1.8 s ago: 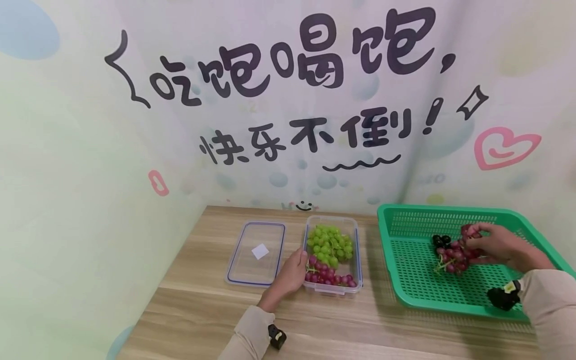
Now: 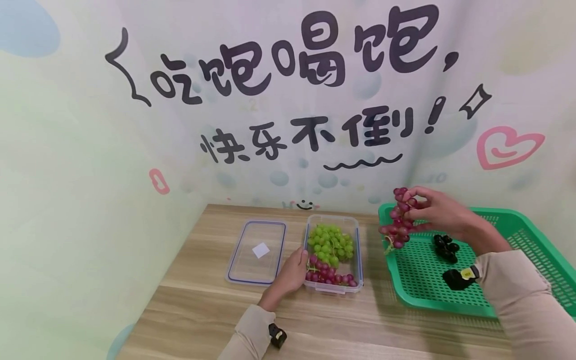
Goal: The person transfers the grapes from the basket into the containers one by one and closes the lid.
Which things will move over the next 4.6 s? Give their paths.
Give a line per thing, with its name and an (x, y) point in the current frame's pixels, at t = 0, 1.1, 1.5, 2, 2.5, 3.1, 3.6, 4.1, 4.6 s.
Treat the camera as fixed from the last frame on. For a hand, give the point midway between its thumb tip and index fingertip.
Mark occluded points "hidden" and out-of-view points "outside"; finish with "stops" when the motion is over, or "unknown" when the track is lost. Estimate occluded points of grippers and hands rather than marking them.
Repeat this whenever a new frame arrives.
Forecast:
red grape bunch: (400, 219) (358, 234) (350, 240) (343, 248) (342, 250) stops
right hand: (400, 210) (358, 224) (350, 229) (341, 237) (337, 238) (337, 236) (349, 230) (362, 219) (393, 201)

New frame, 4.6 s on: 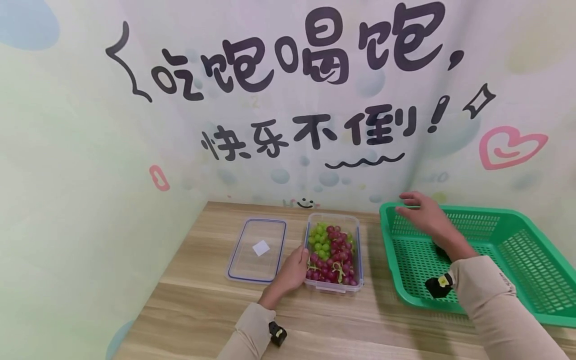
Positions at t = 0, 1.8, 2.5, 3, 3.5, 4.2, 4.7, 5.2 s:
black grape bunch: (440, 251) (440, 251) (443, 249) (440, 246) (437, 244) (427, 227) (426, 214) (410, 202)
right hand: (395, 201) (446, 228) (428, 239) unknown

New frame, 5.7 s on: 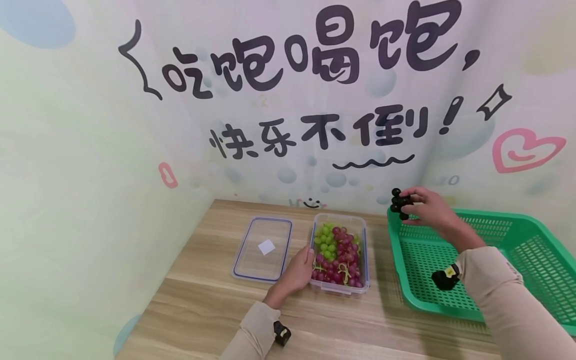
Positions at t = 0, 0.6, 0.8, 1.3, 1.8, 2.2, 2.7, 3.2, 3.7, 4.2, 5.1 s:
black grape bunch: (401, 204) (376, 208) (368, 211) (355, 219) (353, 225) stops
left hand: (313, 254) (313, 254) (313, 254) (313, 254) (313, 254) (313, 254) (313, 253) (313, 254) (313, 254) (313, 252) (284, 242)
right hand: (398, 202) (372, 208) (364, 212) (351, 220) (349, 223) (354, 220) (358, 227) (358, 230) (361, 230) (365, 223) (328, 222)

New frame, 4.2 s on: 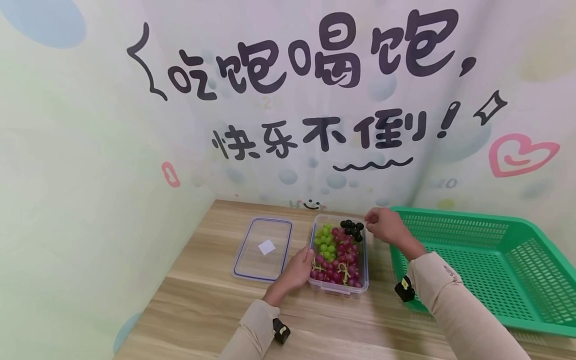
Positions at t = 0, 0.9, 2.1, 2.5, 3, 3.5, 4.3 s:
left hand: (314, 252) (284, 242) (242, 234) (241, 237) (239, 247) (235, 249) (235, 234)
right hand: (364, 224) (328, 222) (282, 239) (282, 248) (285, 253) (282, 256) (285, 233)

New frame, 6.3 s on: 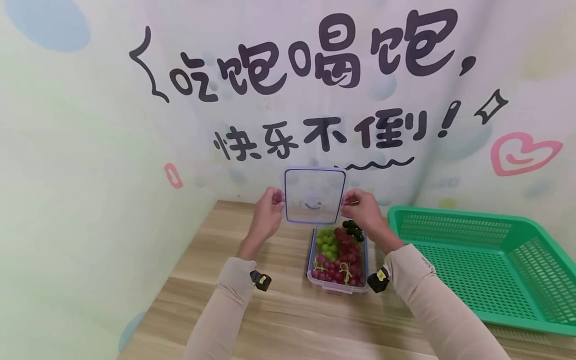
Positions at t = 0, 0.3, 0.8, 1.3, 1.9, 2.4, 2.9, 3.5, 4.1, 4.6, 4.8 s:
clear lid with blue rim: (314, 197) (320, 197) (328, 201) (336, 207) (341, 221) (342, 241) (341, 245) (341, 246) stops
left hand: (282, 198) (287, 201) (297, 205) (306, 208) (311, 218) (316, 235) (316, 237) (320, 230) stops
right hand: (341, 205) (348, 206) (358, 208) (366, 215) (372, 223) (367, 233) (364, 236) stops

